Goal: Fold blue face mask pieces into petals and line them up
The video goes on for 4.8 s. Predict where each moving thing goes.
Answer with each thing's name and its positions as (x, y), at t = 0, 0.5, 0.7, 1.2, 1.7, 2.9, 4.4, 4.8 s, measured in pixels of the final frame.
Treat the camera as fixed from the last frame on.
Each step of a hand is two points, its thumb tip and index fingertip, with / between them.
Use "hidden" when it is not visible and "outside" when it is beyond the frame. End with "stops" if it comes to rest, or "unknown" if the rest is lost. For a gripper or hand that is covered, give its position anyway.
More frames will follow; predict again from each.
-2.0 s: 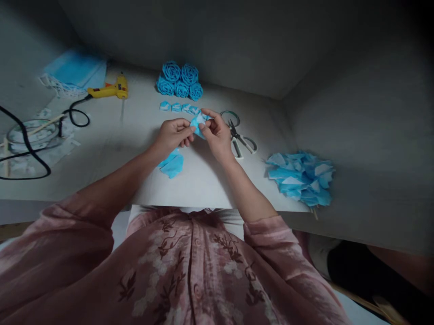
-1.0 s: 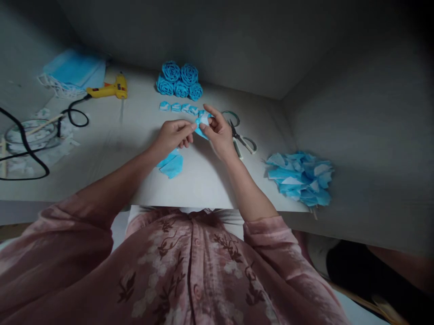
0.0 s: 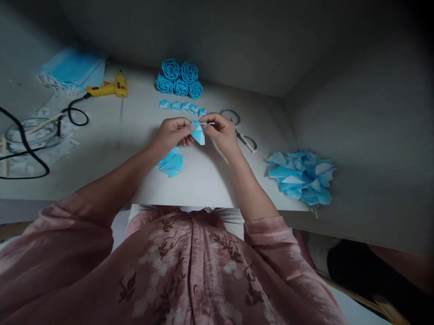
blue face mask petal piece: (198, 133) (198, 136) (198, 137) (197, 136) (198, 133) (190, 123) (190, 120) (190, 120)
left hand: (200, 127)/(191, 134) (200, 131)/(192, 136) (200, 132)/(193, 136) (201, 128)/(192, 133) (198, 124)/(192, 131) (190, 119)/(184, 122) (194, 116)/(188, 123) (192, 116)/(188, 121)
right hand: (200, 123)/(198, 123) (204, 118)/(199, 116) (197, 125)/(195, 114) (199, 125)/(191, 112) (201, 125)/(191, 109) (193, 135)/(194, 123) (195, 129)/(192, 128) (196, 128)/(194, 122)

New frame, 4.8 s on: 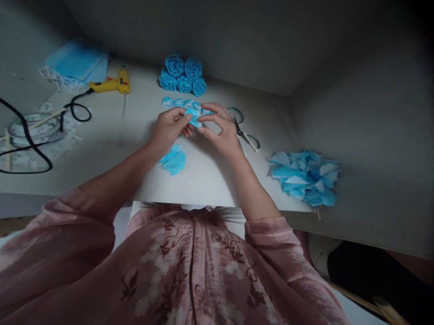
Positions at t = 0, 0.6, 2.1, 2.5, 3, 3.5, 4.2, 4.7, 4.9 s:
blue face mask petal piece: (193, 117) (197, 120) (204, 115) (202, 119) (201, 121) (199, 122) (202, 121) (200, 124) (200, 124)
left hand: (196, 113)/(191, 119) (199, 114)/(193, 122) (196, 107)/(197, 119) (199, 118)/(196, 119) (200, 121)/(195, 123) (198, 121)/(194, 125) (201, 119)/(196, 123) (198, 122)/(194, 125) (199, 124)/(193, 126)
right hand: (199, 126)/(197, 120) (209, 118)/(207, 99) (207, 117)/(208, 99) (202, 120)/(204, 102) (199, 122)/(198, 106) (199, 124)/(196, 108) (202, 120)/(199, 108) (199, 125)/(195, 109) (198, 124)/(196, 109)

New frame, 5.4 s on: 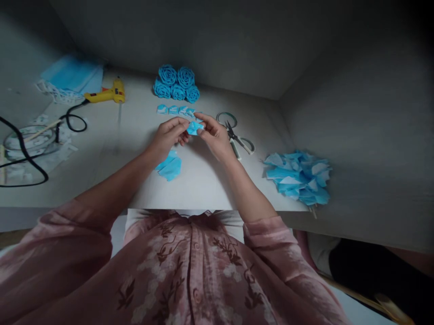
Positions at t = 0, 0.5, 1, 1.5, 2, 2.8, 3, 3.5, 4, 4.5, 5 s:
blue face mask petal piece: (195, 128) (193, 125) (192, 124) (190, 125) (191, 129) (190, 131) (189, 131) (185, 128) (188, 131) (190, 133) (190, 134)
left hand: (190, 122)/(188, 128) (192, 132)/(188, 133) (193, 130)/(189, 130) (192, 131)/(186, 132) (191, 126)/(187, 129) (191, 125)/(187, 130) (192, 135)/(188, 134) (187, 128)/(183, 129) (190, 132)/(187, 132) stops
right hand: (196, 127)/(192, 114) (193, 127)/(192, 114) (192, 127)/(191, 114) (191, 129)/(189, 116) (192, 129)/(190, 116) (191, 132)/(189, 116) (190, 134)/(187, 117) (230, 112)/(227, 107) (228, 131)/(225, 130) stops

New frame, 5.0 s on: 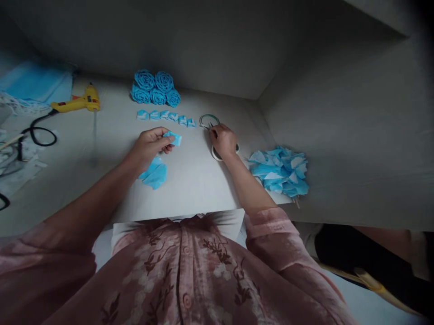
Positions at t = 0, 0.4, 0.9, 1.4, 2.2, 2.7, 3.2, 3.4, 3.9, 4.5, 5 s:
small white tape strip: hidden (218, 125) (186, 141) (187, 143) (183, 146) (184, 145) (187, 140) (186, 142) (184, 144) stops
left hand: (175, 140)/(173, 141) (176, 141)/(174, 144) (182, 143)/(174, 146) (182, 144)/(177, 144) (182, 137)/(178, 141) (181, 137)/(175, 144) (181, 142)/(176, 146) (183, 144)/(177, 147) (185, 144)/(177, 147) stops
right hand: (213, 131)/(210, 131) (221, 125)/(217, 127) (186, 139)/(181, 139) (189, 140)/(184, 140) (186, 145)/(177, 143) (186, 144)/(178, 142) (190, 140)/(185, 137) (188, 142)/(182, 139) (186, 143)/(180, 142) (186, 143)/(183, 128) (182, 142)/(181, 124)

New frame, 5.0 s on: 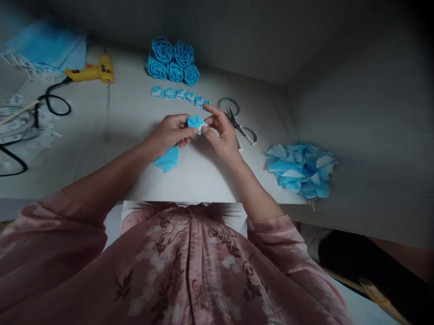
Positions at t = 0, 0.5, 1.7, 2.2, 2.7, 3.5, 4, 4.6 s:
blue face mask petal piece: (196, 124) (198, 122) (195, 131) (198, 129) (198, 133) (197, 127) (197, 128) (198, 131)
small white tape strip: (199, 130) (197, 129) (193, 137) (199, 135) (200, 141) (198, 133) (200, 131) (199, 135)
left hand: (201, 131)/(194, 131) (199, 124)/(191, 128) (199, 129)/(193, 127) (200, 124)/(194, 127) (199, 139)/(192, 138) (197, 123)/(192, 124) (199, 128)/(191, 128) (200, 130)/(193, 130)

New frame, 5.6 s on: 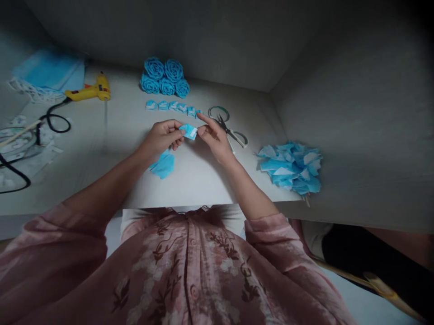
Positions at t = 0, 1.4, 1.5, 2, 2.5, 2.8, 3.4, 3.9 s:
small white tape strip: (193, 134) (190, 142) (191, 141) (190, 136) (190, 137) (188, 140) (187, 136) (187, 134)
left hand: (188, 134)/(183, 134) (186, 130)/(185, 127) (185, 127)/(186, 122) (193, 137)/(184, 137) (190, 133)/(185, 135) (190, 132)/(186, 136) (187, 127)/(181, 132) (184, 127)/(180, 131)
right hand: (198, 130)/(194, 114) (192, 136)/(187, 118) (193, 134)/(189, 115) (192, 130)/(191, 112) (192, 130)/(192, 113) (188, 133)/(188, 115) (221, 119)/(216, 116) (216, 118)/(212, 119)

